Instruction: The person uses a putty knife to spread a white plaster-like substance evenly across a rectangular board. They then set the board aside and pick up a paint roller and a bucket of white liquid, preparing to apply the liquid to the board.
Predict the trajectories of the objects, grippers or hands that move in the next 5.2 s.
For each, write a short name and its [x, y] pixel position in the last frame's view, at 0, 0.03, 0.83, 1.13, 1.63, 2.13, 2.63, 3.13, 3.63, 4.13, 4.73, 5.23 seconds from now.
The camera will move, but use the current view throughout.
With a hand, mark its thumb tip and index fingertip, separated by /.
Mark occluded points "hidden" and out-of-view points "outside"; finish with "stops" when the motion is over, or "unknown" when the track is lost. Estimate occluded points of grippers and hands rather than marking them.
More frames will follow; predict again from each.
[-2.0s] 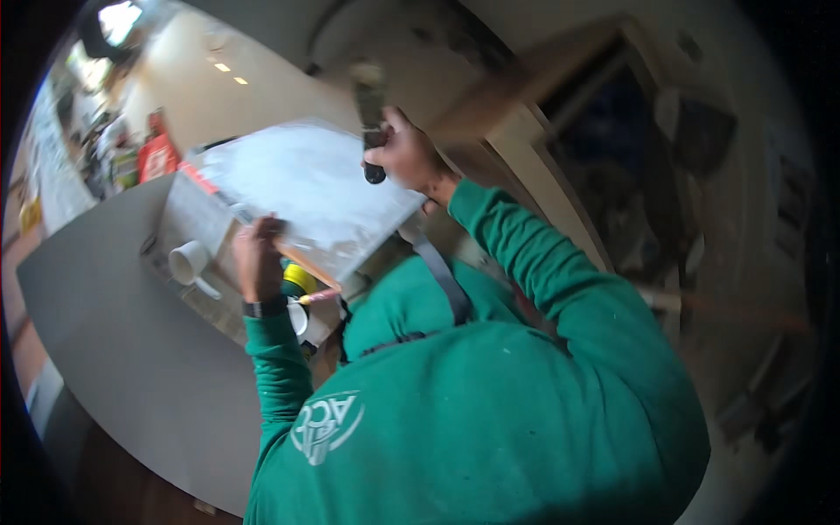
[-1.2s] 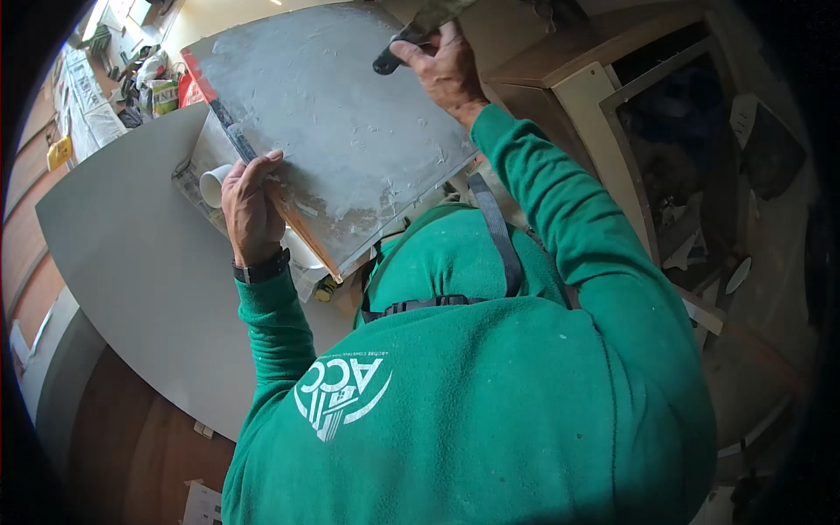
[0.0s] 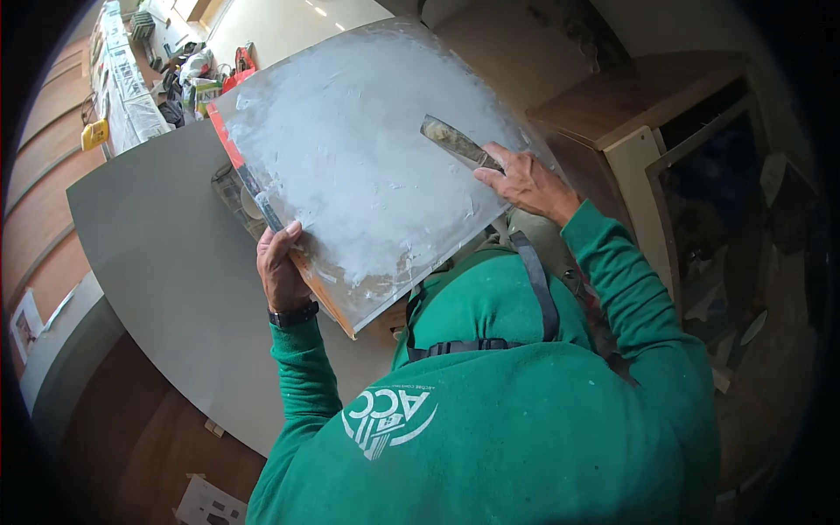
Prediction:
plaster-coated rectangular board: [374, 160] [373, 161] [355, 168] [339, 180] [353, 174] [382, 150] [387, 140] [379, 162] [374, 127] [335, 111] [259, 136] [243, 143]
putty knife with dark handle: [465, 148] [463, 148] [440, 174] [555, 202] [667, 215] outside [749, 362] hidden hidden hidden hidden hidden
left hand: [293, 224]/[297, 217] [293, 225]/[297, 216] [294, 215]/[295, 213] [292, 210]/[296, 214] [279, 216]/[283, 200] [304, 175]/[296, 161] [326, 170]/[320, 161] [323, 192]/[326, 185] [333, 149]/[336, 143] [327, 144]/[316, 124] [263, 147]/[279, 150] [241, 156]/[259, 156]
right hand: [480, 174]/[488, 158] [480, 173]/[488, 157] [465, 199]/[466, 179] [565, 234]/[568, 213] [647, 260]/[665, 239] outside [745, 348]/[753, 346] [770, 309]/[774, 305] [752, 387]/[761, 392] unknown

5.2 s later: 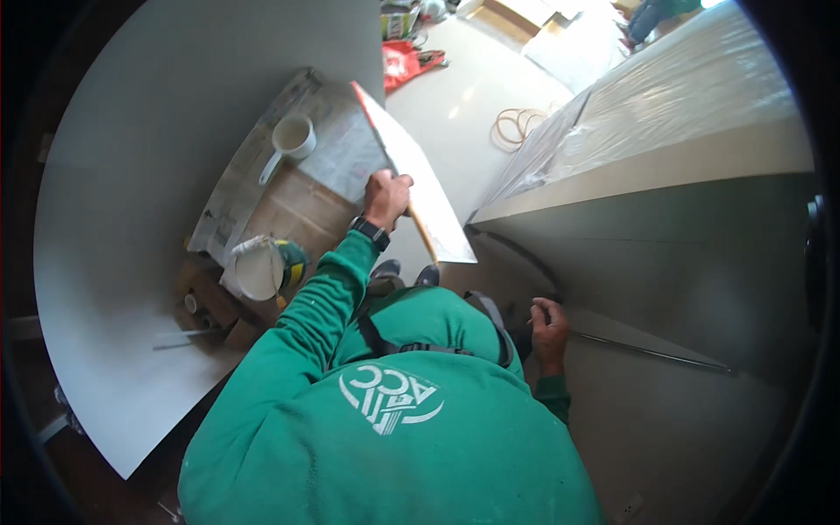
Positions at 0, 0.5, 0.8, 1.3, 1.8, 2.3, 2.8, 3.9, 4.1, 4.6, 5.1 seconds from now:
plaster-coated rectangular board: [417, 177] [429, 157] [433, 140] [432, 116] [417, 102] [415, 95] [410, 109] [378, 153] [382, 156] [384, 160] [392, 164]
left hand: [408, 180]/[403, 191] [416, 158]/[406, 166] [419, 138]/[409, 145] [420, 123]/[415, 126] [409, 112]/[402, 115] [404, 119]/[392, 122] [397, 154]/[383, 152] [331, 211]/[319, 215] [333, 212]/[324, 204] [330, 212]/[322, 201] [337, 215]/[332, 201]
right hand: [538, 308]/[538, 303] [511, 311]/[510, 307] [500, 312]/[500, 308] [487, 305]/[488, 305] [494, 299]/[495, 298] [514, 271]/[511, 274] [517, 248]/[516, 252] [497, 248]/[496, 247] [495, 261]/[493, 260] [491, 266]/[489, 265] [491, 214]/[489, 209]

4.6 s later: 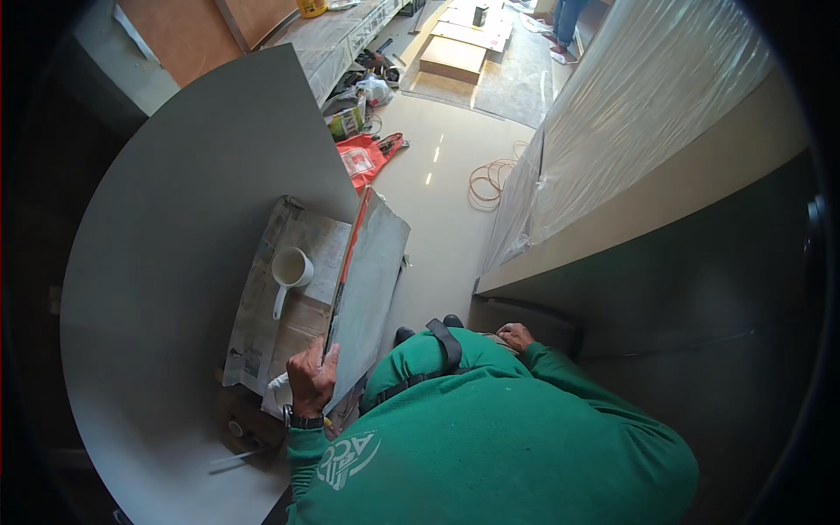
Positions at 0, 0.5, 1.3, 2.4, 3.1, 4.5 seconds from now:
plaster-coated rectangular board: [367, 291] [376, 292] [413, 343] [447, 292] [362, 280] [350, 278]
small paint roller with yellow and red handle: [280, 385] [280, 385] [280, 385] [280, 385] [297, 420] [290, 437]
left hand: [336, 349]/[326, 341] [342, 350]/[335, 339] [399, 345]/[394, 346] [345, 417]/[351, 428] [353, 423]/[342, 427] [346, 424]/[355, 429]
right hand: [500, 335]/[498, 334] [479, 299]/[477, 294] [443, 332]/[429, 307] [492, 301]/[504, 297] [410, 280]/[415, 270] [381, 252]/[402, 242]

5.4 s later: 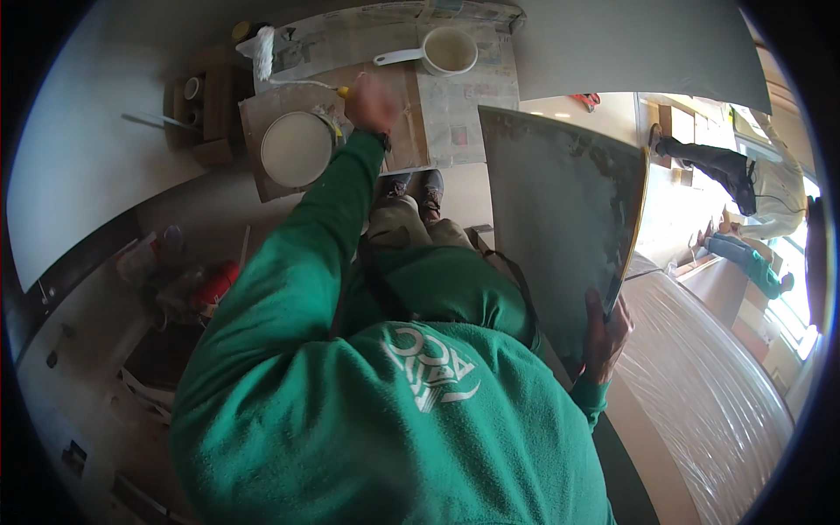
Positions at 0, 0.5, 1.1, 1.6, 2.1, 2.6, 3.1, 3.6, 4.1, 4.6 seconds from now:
plaster-coated rectangular board: [567, 217] [565, 192] [553, 153] [506, 107] [462, 92] [446, 94] [435, 94] stops
small paint roller with yellow and red handle: [322, 85] [336, 70] [314, 67] [237, 92] [212, 148] [223, 151] [260, 118] [308, 87] [351, 94] [379, 46]
white plastic dipper with handle: [448, 52] [447, 54] [434, 42] [373, 29] [333, 50] [340, 67] [415, 72] [481, 125] [502, 185] [484, 289]
left hand: [368, 77]/[361, 75] [378, 57]/[368, 59] [353, 49]/[357, 49] [271, 58]/[279, 55] [228, 116]/[236, 106] [227, 139]/[238, 127] [283, 102]/[293, 95] [347, 84]/[364, 90] [387, 126]/[394, 121] [395, 95]/[369, 105]
right hand: [597, 292]/[598, 289] [590, 301]/[596, 292] [611, 251]/[611, 250] [590, 138]/[586, 153] [531, 104]/[527, 111] [508, 95]/[504, 105] [491, 122]/[488, 122] [438, 115]/[405, 101] [449, 157]/[437, 149] [446, 281]/[429, 272]

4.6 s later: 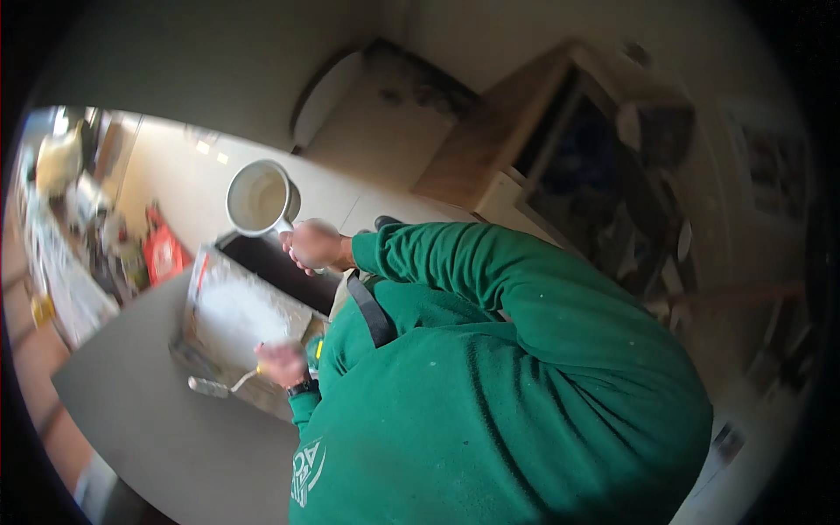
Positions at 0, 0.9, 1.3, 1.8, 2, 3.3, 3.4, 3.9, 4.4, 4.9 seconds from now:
small paint roller with yellow and red handle: [245, 378] [206, 302] [190, 332] [195, 378] [201, 372] [214, 375] [217, 377] [255, 380] [244, 374] [260, 374]
white plastic dipper with handle: [262, 199] [667, 287] [651, 246] [606, 204] [601, 202] [613, 214] [615, 214] [617, 258] hidden hidden
left hand: [254, 345]/[269, 352] [216, 292]/[226, 286] [213, 315]/[225, 314] [212, 350]/[226, 352] [216, 346]/[231, 347] [227, 351]/[243, 347] [231, 352]/[246, 347] [272, 367]/[284, 360] [261, 367]/[262, 351] [312, 371]/[311, 358]
right hand: [279, 237]/[289, 248] [616, 291]/[604, 300] [620, 238]/[615, 238] [579, 210]/[573, 205] [567, 203]/[564, 202] [577, 206]/[575, 208] [575, 206]/[577, 211] [588, 193]/[606, 180] [296, 369]/[274, 363] [284, 357]/[284, 346]

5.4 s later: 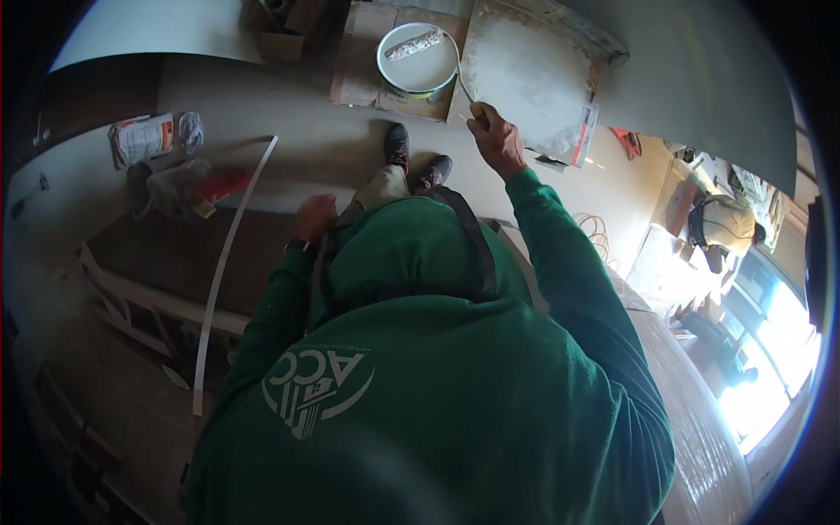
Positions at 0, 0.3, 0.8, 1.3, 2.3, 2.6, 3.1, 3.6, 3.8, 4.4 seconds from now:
small paint roller with yellow and red handle: [463, 85] [469, 91] [464, 76] [481, 83] [465, 73] [486, 93] [468, 79] [474, 76] [471, 80] [476, 73]
left hand: [332, 195]/[332, 198] [323, 200]/[324, 205] [316, 180]/[318, 186] [340, 207]/[343, 213] [334, 195]/[334, 201] [330, 193]/[331, 199] [328, 192]/[328, 198] [334, 202]/[338, 208] [329, 195]/[331, 200] [333, 190]/[334, 197]
right hand: [472, 122]/[479, 108] [483, 127]/[487, 114] [483, 113]/[486, 100] [503, 121]/[504, 105] [487, 110]/[489, 96] [508, 128]/[508, 114] [487, 116]/[489, 104] [496, 114]/[497, 102] [491, 117]/[492, 105] [500, 118]/[504, 95]

